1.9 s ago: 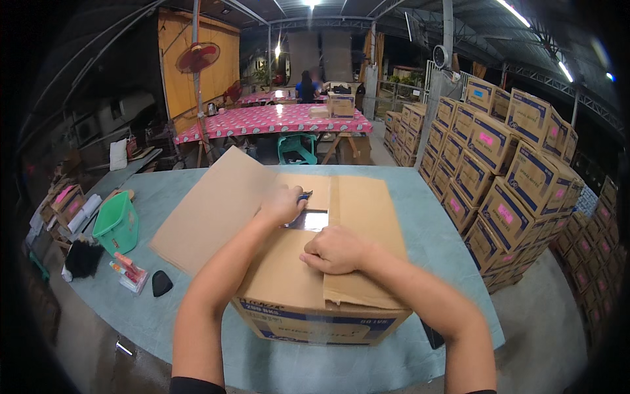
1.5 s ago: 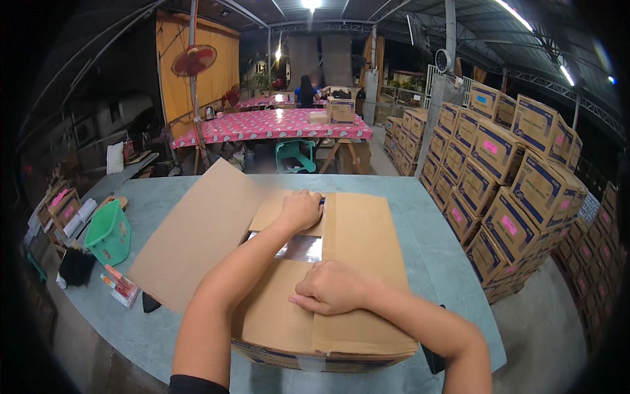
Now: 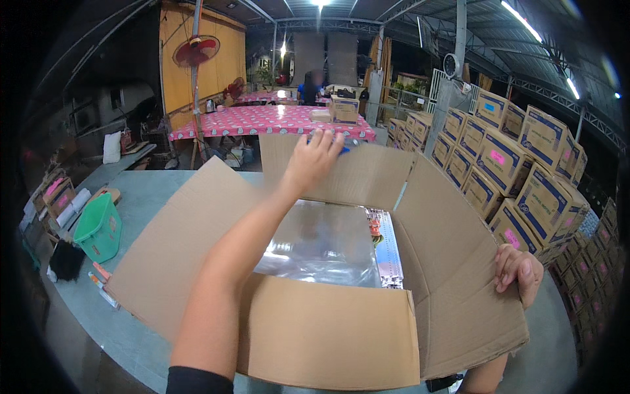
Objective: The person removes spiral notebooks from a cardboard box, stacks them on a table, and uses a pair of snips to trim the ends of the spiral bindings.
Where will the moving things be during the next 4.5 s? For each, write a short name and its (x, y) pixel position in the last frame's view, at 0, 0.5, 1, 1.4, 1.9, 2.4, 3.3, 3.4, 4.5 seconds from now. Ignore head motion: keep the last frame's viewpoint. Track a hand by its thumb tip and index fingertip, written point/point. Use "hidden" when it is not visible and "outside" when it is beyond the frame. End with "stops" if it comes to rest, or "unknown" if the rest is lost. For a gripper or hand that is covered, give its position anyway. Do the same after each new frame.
cardboard box: (330, 281) (331, 280) (321, 282) (317, 293) (307, 390) (294, 364) (310, 306) stops
blue-handled snips: (340, 149) (314, 178) (221, 248) (176, 274) (141, 373) outside (154, 366) (164, 368) (165, 377)
clear plastic sheets: (320, 246) (320, 246) (320, 246) (320, 246) (320, 246) (320, 246) (310, 270) (322, 293) (474, 386)
black tape dispenser: (443, 383) (443, 383) (443, 383) (443, 383) (443, 383) (443, 383) hidden hidden (450, 368)
left hand: (329, 155)/(340, 136) (301, 188)/(305, 178) (224, 257)/(220, 254) (183, 278)/(184, 280) (148, 377)/(147, 374) outside (164, 379)/(158, 363) (170, 378)/(164, 362) (432, 393)/(428, 377)
right hand: (527, 262)/(509, 284) (470, 245)/(468, 215) (452, 320)/(449, 314) (390, 305)/(391, 282) (429, 373)/(435, 388) (329, 360)/(340, 355) (394, 274)/(399, 272) (384, 269)/(388, 259) outside/(495, 383)

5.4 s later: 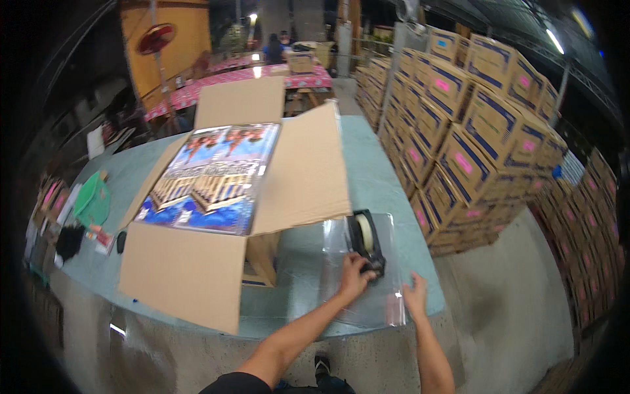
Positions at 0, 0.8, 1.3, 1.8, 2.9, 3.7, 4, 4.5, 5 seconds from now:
cardboard box: (222, 202) (222, 202) (217, 203) (231, 200) (251, 205) (237, 190) stops
black tape dispenser: (365, 242) (316, 268) (316, 268) (316, 268) (316, 268) hidden hidden hidden hidden
clear packet of colorful items: (99, 238) (99, 238) (99, 238) (104, 241) (95, 252) stops
stack of Parthenon notebooks: (172, 197) (172, 197) (172, 197) (172, 197) (172, 197) (176, 194) (189, 200) (178, 191) (171, 176)
left hand: (373, 272)/(366, 256) (170, 350)/(170, 346) (150, 312)/(151, 306) (98, 250)/(97, 238) (158, 243)/(149, 216) (127, 214)/(130, 211) (128, 211)/(131, 212) (117, 221)/(119, 219) (135, 185)/(155, 191)
right hand: (408, 283)/(414, 271) (123, 363)/(116, 361) (124, 295)/(115, 293) (152, 308)/(138, 291) (168, 232)/(173, 220) (151, 217)/(158, 212) (155, 226)/(170, 221) (153, 217)/(168, 209) (155, 201)/(164, 198)

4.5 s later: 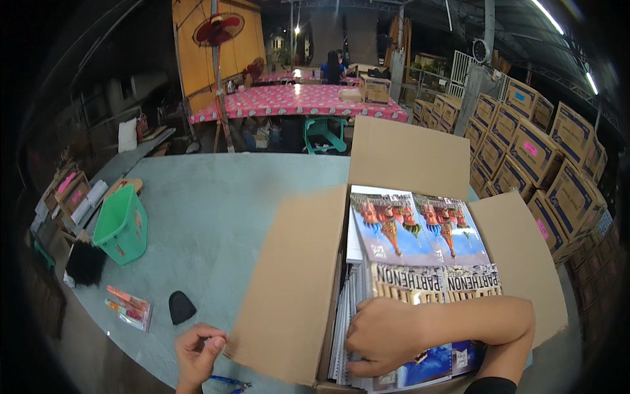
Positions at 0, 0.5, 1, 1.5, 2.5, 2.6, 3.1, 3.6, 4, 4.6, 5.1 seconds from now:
cardboard box: (408, 281) (413, 278) (413, 278) (413, 278) (413, 278) (413, 278) (413, 278) (422, 286) (429, 291) (414, 302) (407, 297)
green plastic basket: (121, 226) (121, 226) (121, 226) (121, 226) (121, 226) (121, 226) (121, 226) (136, 213) (123, 208) stops
stack of Parthenon notebooks: (404, 320) (412, 309) (406, 333) (408, 304) (156, 267) (156, 269) (146, 267) stops
stack of Parthenon notebooks: (475, 295) (475, 295) (475, 295) (475, 295) (475, 295) (475, 295) (475, 295) (475, 295) (475, 295) (478, 319) (469, 304)
left hand: (223, 345)/(221, 335) (324, 327)/(348, 320) (382, 304)/(398, 313) (388, 337)/(385, 316) (154, 266)/(155, 263) (156, 272)/(157, 268) (121, 244)/(109, 228) (115, 233)/(116, 225) (130, 209)/(131, 189) (452, 311)/(437, 305) (454, 284)/(436, 289)
right hand: (355, 366)/(376, 346) (390, 357)/(393, 341) (372, 302)/(370, 300) (409, 235)/(402, 229) (497, 342)/(503, 323) (477, 359)/(483, 340) (428, 377)/(442, 357) unknown

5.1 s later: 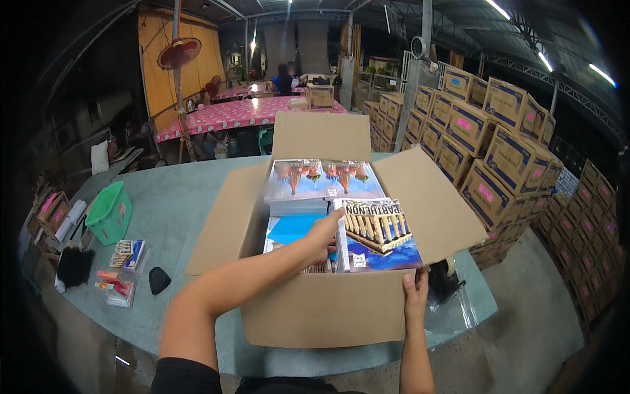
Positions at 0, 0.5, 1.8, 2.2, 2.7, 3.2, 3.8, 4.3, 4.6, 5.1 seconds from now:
stack of Parthenon notebooks: (377, 234) (380, 231) (178, 256) (126, 264) (111, 244) (120, 243) (126, 256) stops
left hand: (345, 209)/(342, 223) (355, 193)/(358, 212) (164, 251)/(186, 254) (109, 262)/(122, 261) (87, 250)/(101, 244) (108, 236)/(114, 235) (115, 245)/(116, 244) (119, 235)/(116, 223) (152, 274)/(151, 267) (167, 298)/(166, 298)
right hand: (410, 275)/(416, 261) (434, 278)/(450, 267) (212, 356)/(209, 347) (173, 279)/(151, 278) (128, 259)/(132, 256) (132, 231)/(137, 240) (136, 240)/(152, 259) (123, 209)/(139, 237) (407, 194)/(392, 196) (391, 187)/(385, 181)

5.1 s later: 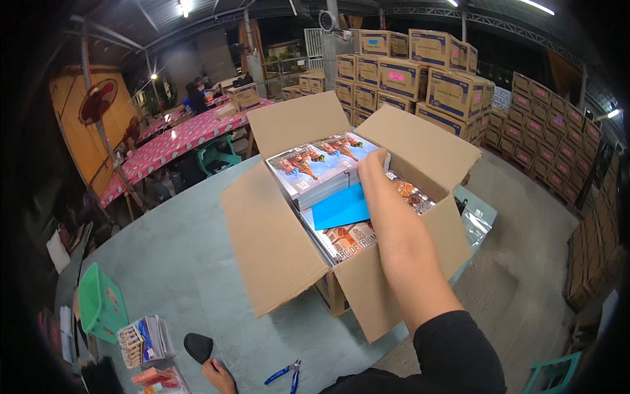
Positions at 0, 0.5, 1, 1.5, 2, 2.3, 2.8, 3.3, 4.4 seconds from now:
stack of cathedral-cover notebooks: (352, 151) (353, 150) (361, 100) (160, 305) (131, 333) (139, 334) (128, 340) stops
stack of cathedral-cover notebooks: (308, 169) (308, 169) (308, 169) (308, 169) (308, 169) (308, 169) (308, 169) (302, 172) (288, 125)
left hand: (217, 361)/(214, 361) (214, 361)/(214, 363) (216, 357)/(215, 359) (108, 315)/(147, 310) (115, 345)/(114, 337) (126, 346)/(124, 338) (154, 355)/(139, 339) (200, 365)/(187, 349) (197, 373)/(193, 359)
right hand: (383, 147)/(372, 144) (362, 145)/(367, 159) (372, 110)/(380, 110) (196, 298)/(192, 285) (138, 323)/(147, 329) (145, 326)/(169, 330) (353, 145)/(342, 155) (335, 158)/(329, 163) (306, 123)/(301, 125)

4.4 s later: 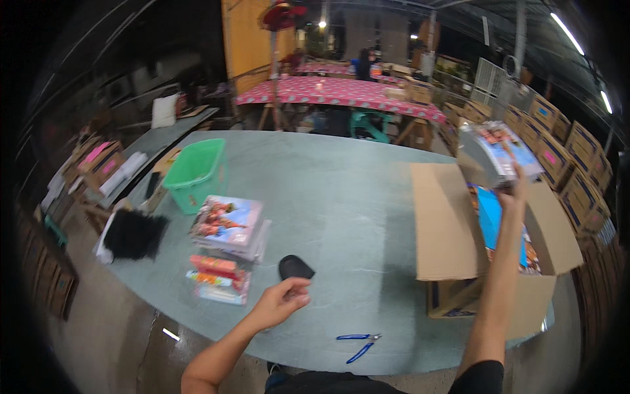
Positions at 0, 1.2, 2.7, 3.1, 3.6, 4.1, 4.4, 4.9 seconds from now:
stack of Parthenon notebooks: (246, 246) (246, 246) (229, 246) (228, 247) (232, 256) (229, 249) (219, 239) (219, 239)
stack of cathedral-cover notebooks: (227, 221) (227, 221) (230, 233) (229, 234) (230, 246) (226, 240) (214, 228) (214, 228)
stack of cathedral-cover notebooks: (502, 153) (227, 217) (228, 211) (229, 214) (234, 220) (230, 212) (219, 205) (219, 205)
left hand: (306, 299)/(306, 284) (206, 199)/(211, 200) (215, 256)/(213, 243) (214, 260)/(211, 246) (217, 267)/(215, 256) (214, 257)/(213, 248) (193, 272)/(192, 261) (176, 315)/(167, 301)
right hand: (512, 160)/(503, 158) (266, 203)/(273, 208) (254, 269)/(261, 250) (259, 266)/(263, 254) (267, 267)/(269, 260) (267, 267)/(269, 260) (306, 277)/(317, 259) (392, 346)/(409, 340)

